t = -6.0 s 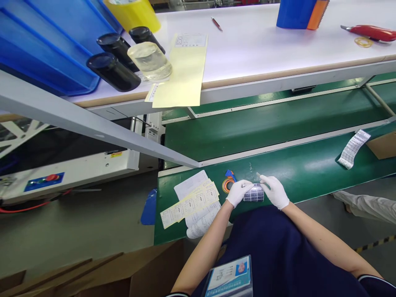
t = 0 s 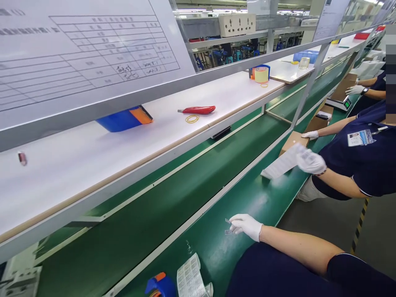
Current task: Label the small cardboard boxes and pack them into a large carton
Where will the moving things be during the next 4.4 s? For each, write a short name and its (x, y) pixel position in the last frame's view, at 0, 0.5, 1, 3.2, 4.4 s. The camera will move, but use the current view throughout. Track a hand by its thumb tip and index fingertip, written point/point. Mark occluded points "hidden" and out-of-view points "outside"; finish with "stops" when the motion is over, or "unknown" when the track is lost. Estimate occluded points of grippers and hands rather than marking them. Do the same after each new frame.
small cardboard box: (293, 144) (275, 171) (258, 190) (237, 216) (217, 207)
small silver label: (228, 221) (261, 152) (265, 162) (254, 181) hidden
right hand: (230, 223)/(230, 222) (263, 167)/(260, 156) (262, 179)/(266, 164) (251, 198)/(254, 182) unknown

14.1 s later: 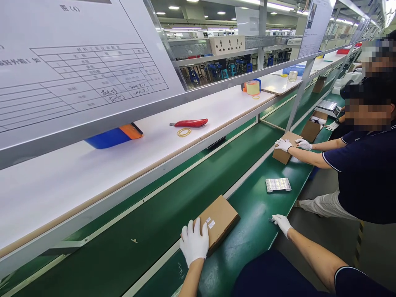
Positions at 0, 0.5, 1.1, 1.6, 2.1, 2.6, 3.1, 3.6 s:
small cardboard box: (286, 148) (286, 148) (286, 148) (258, 189) (237, 248) (219, 262) stops
small silver label: (272, 219) (271, 218) hidden hidden (252, 202) (238, 211) (233, 254) (234, 256)
left hand: (203, 225)/(198, 219) (204, 225)/(198, 219) (204, 224)/(199, 219) (204, 226)/(199, 220) (227, 255)/(217, 251) (211, 264)/(198, 258) (211, 274)/(206, 262) (210, 275)/(205, 262)
right hand: (273, 215)/(274, 221) (272, 213)/(272, 219) (248, 181)/(246, 175) (257, 174)/(262, 164) (246, 220)/(254, 202) (238, 229)/(240, 213) (235, 249)/(238, 252) (235, 249)/(236, 253)

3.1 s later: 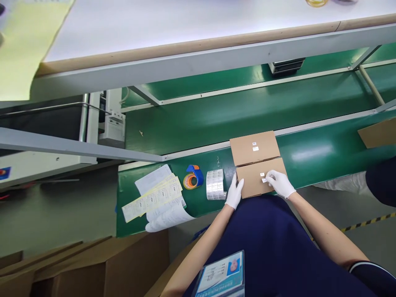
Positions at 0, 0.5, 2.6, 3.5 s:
small cardboard box: (255, 148) (255, 148) hidden outside
small cardboard box: (260, 177) (260, 177) hidden outside
small silver label: (264, 180) (263, 181) hidden outside

